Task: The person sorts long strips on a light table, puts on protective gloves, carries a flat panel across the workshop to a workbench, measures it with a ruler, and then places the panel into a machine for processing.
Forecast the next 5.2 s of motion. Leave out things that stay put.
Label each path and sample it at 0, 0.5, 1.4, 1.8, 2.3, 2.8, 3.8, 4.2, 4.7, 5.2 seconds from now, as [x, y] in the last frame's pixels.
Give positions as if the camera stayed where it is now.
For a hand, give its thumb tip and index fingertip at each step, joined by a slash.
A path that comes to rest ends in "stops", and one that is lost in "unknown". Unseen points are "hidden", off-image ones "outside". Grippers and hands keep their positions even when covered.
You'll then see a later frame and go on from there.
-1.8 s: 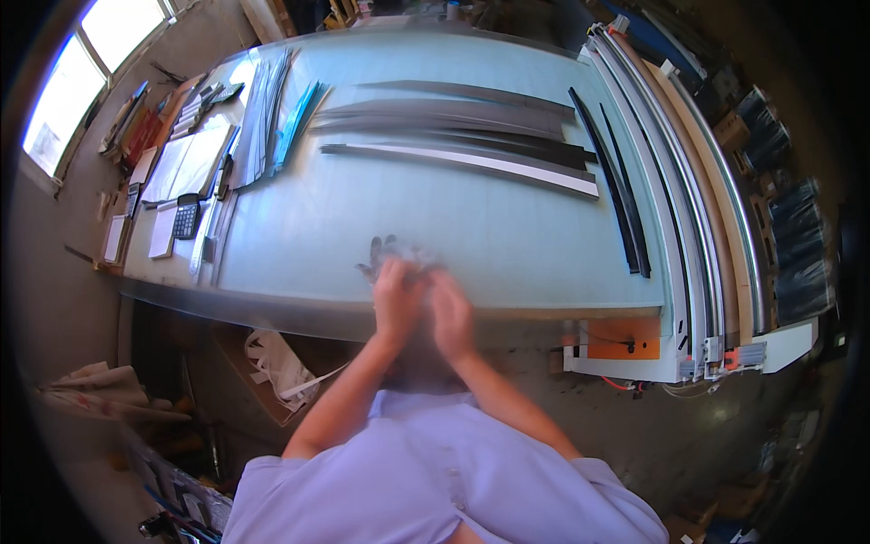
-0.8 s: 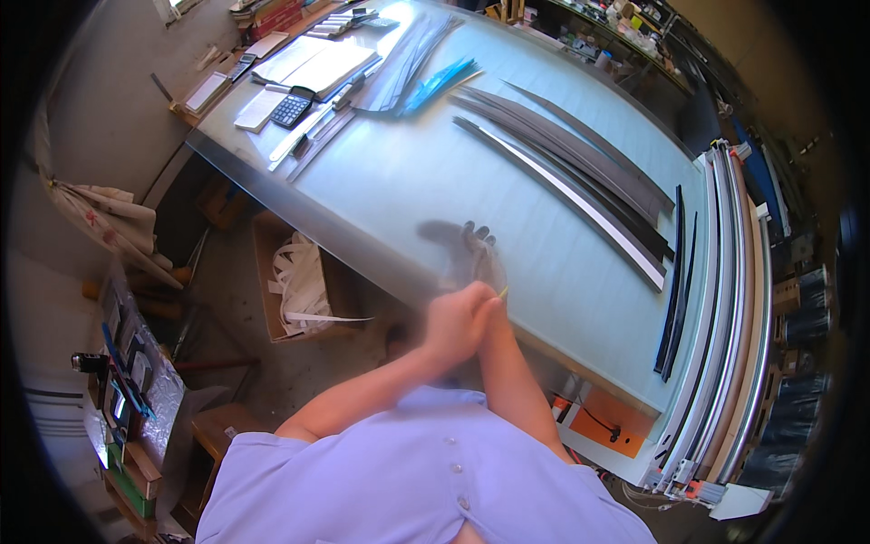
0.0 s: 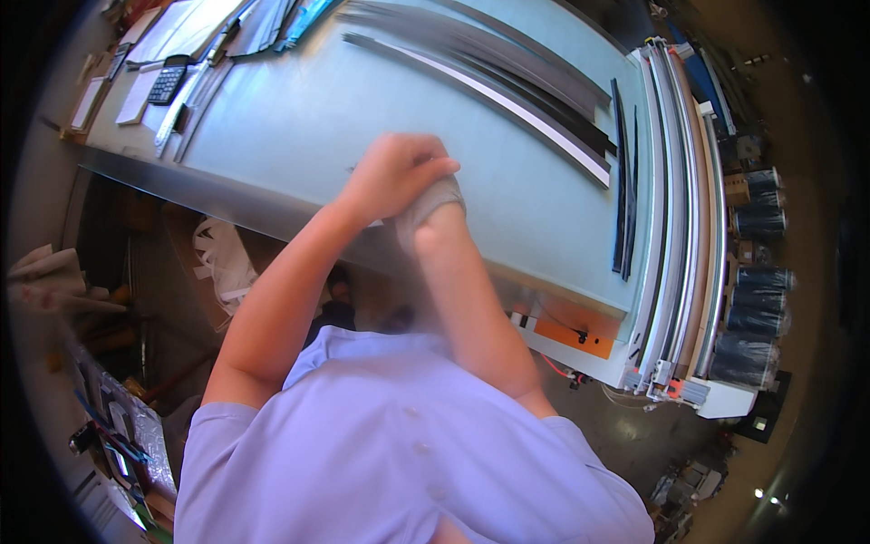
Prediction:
left hand: [450, 167]/[439, 170] [507, 195]/[491, 198] [526, 235]/[510, 238] [514, 259]/[500, 261] [465, 226]/[453, 230] [356, 222]/[351, 216] [542, 464]/[537, 461] [523, 539]/[526, 539] [524, 540]/outside outside
right hand: [419, 149]/[400, 146] [480, 174]/[460, 163] [516, 206]/[497, 195] [461, 205]/[466, 184] [435, 209]/[432, 204] [379, 215]/[386, 209] [530, 482]/[538, 468] [503, 537]/[501, 535] outside/[519, 543] outside

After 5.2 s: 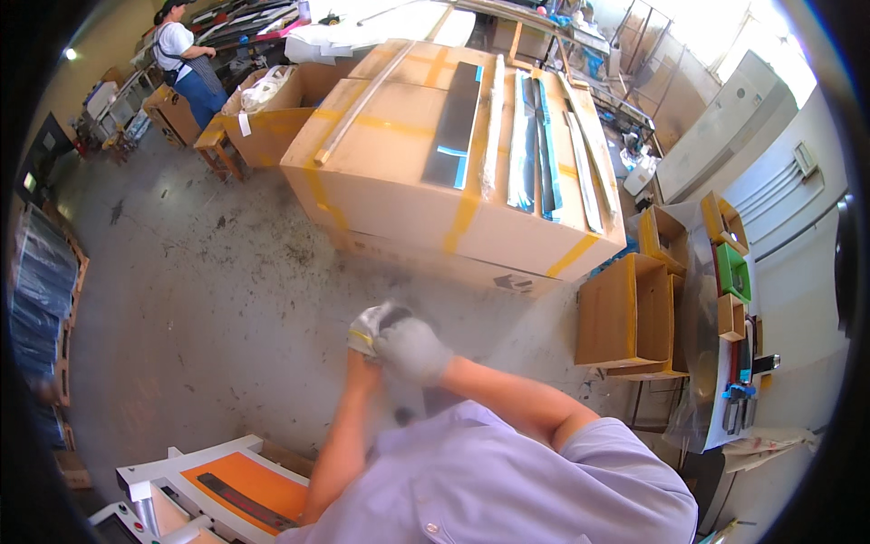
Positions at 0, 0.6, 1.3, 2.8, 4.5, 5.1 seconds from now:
long black panel with blue side edge: [455, 120] [455, 120] [455, 120] [455, 120] [455, 120] [457, 140]
short black strip with blue end: [454, 124] [454, 124] [454, 124] [455, 136] [385, 130] [393, 113]
left hand: [386, 325]/[383, 307] [414, 183]/[417, 182] [411, 142]/[413, 148] [421, 176]/[422, 182] [356, 173]/[353, 180] [415, 181]/[415, 180]
right hand: [385, 357]/[385, 351] [388, 206]/[391, 207] [411, 153]/[419, 161] [451, 178]/[458, 182] [451, 192]/[475, 184] [475, 171]/[473, 177]

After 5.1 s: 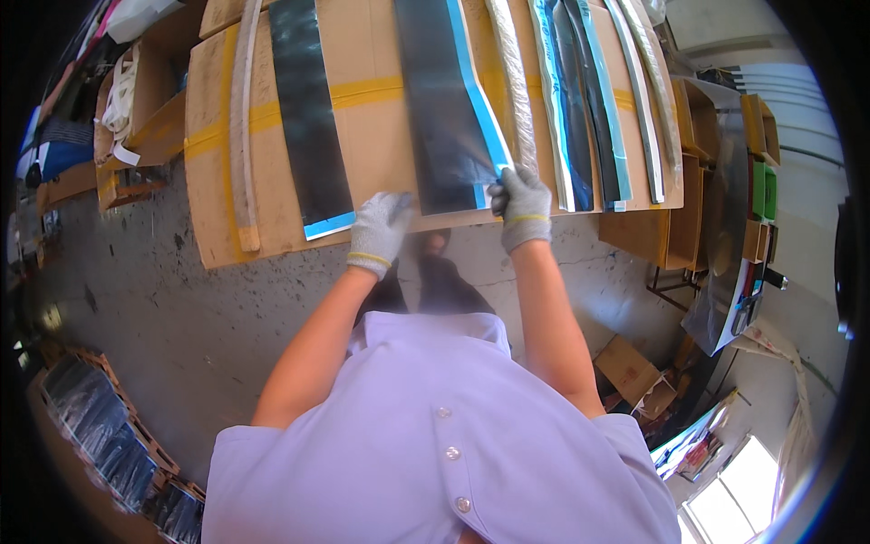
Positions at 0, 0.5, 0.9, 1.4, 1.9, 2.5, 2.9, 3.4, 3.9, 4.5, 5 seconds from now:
long black panel with blue side edge: [443, 84] [443, 78] [428, 47] [432, 44] [456, 93] [473, 222] [555, 284] [589, 431] [565, 483] [575, 483] [575, 483]
left hand: [406, 207]/[403, 197] [404, 204]/[402, 196] [414, 201]/[392, 178] [412, 194]/[392, 178] [422, 136]/[453, 137] [384, 81]/[409, 79] [563, 144]/[566, 145] [668, 410]/[668, 402] [627, 448]/[624, 445] [642, 419]/[636, 412] [640, 389]/[638, 386]
right hand: [502, 168]/[496, 168] [492, 189]/[489, 191] [480, 196]/[488, 197] [465, 198]/[471, 188] [534, 254]/[526, 242] [536, 407]/[538, 403] [532, 442]/[531, 435] [496, 511]/[500, 506] [517, 505]/[516, 506] [559, 504]/[558, 501] [619, 471]/[615, 471]

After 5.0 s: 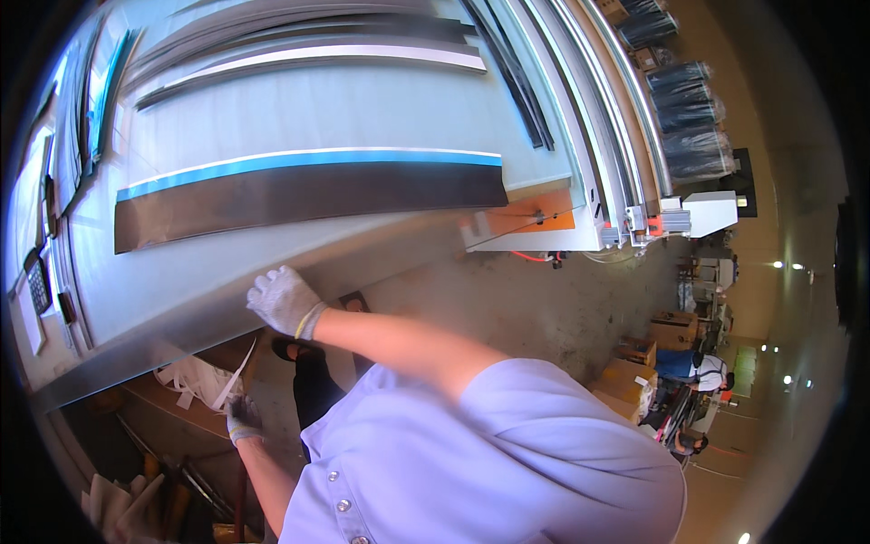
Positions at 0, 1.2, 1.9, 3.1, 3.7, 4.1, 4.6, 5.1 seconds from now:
left hand: [255, 408]/[250, 400] [228, 357]/[231, 354] [195, 375]/[194, 377] [103, 357]/[107, 372] stops
right hand: [253, 308]/[261, 302] [177, 312]/[186, 309] [177, 311]/[183, 308] [171, 305]/[176, 304] stops

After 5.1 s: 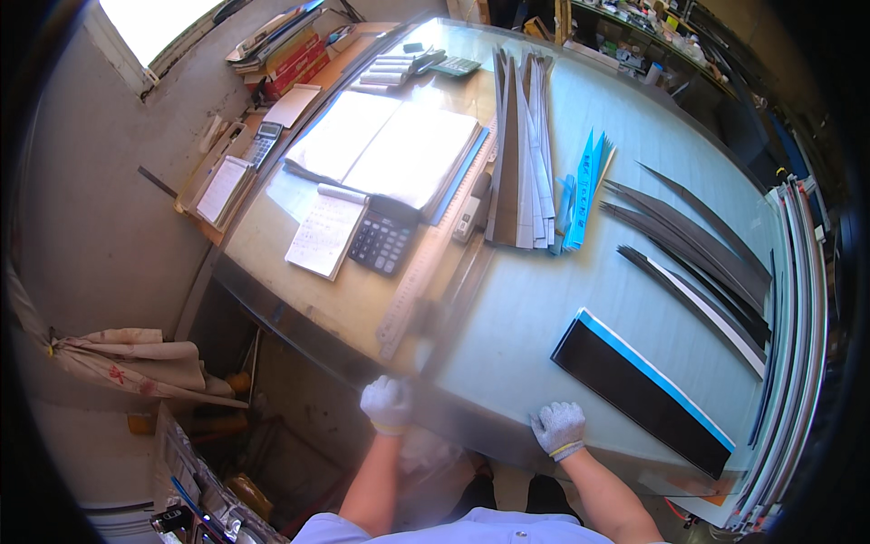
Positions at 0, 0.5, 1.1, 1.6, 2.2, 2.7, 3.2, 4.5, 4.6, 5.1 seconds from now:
long steel ruler: [432, 254] [432, 254] [426, 251] [410, 299] [377, 371] [588, 379] [704, 490] [686, 519] stops
left hand: [405, 380]/[398, 394] [408, 369]/[399, 371] [385, 337]/[371, 339] [362, 406]/[339, 394] [332, 492]/[322, 496] [431, 524]/[428, 535] [660, 449]/[683, 422] [662, 468]/[683, 445] stops
right hand: [535, 416]/[547, 422] [534, 414]/[546, 417] [537, 408]/[549, 413] [534, 406]/[546, 410] [533, 398]/[542, 401] [591, 499]/[617, 478] [680, 520]/[694, 507] [676, 512]/[688, 506] stops

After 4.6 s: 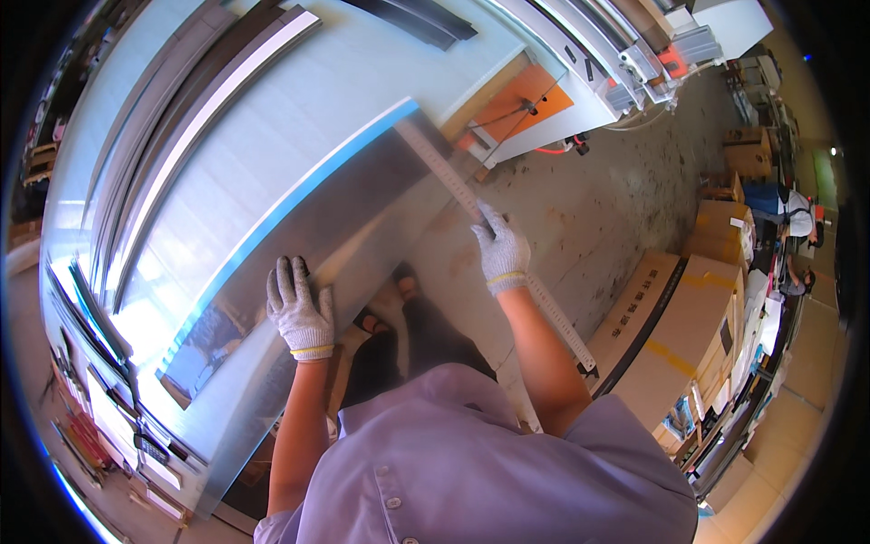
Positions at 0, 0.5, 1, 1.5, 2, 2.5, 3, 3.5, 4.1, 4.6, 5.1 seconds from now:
long steel ruler: [495, 233] [494, 233] [503, 210] [637, 19] [177, 272] [165, 427] [167, 429] [152, 425] stops
left hand: [325, 290]/[296, 259] [324, 290]/[295, 259] [324, 289]/[296, 259] [295, 326]/[263, 295] [224, 423]/[219, 423] [230, 452]/[234, 457] [216, 464]/[216, 471] [212, 459]/[204, 475] [218, 468]/[210, 475] stops
right hand: [474, 225]/[481, 202] [472, 226]/[479, 202] [493, 213]/[506, 186] [571, 95]/[531, 40] [180, 356]/[191, 351] [294, 320]/[309, 308] [303, 302]/[321, 297] [302, 292]/[325, 293] [308, 284]/[332, 285] stops

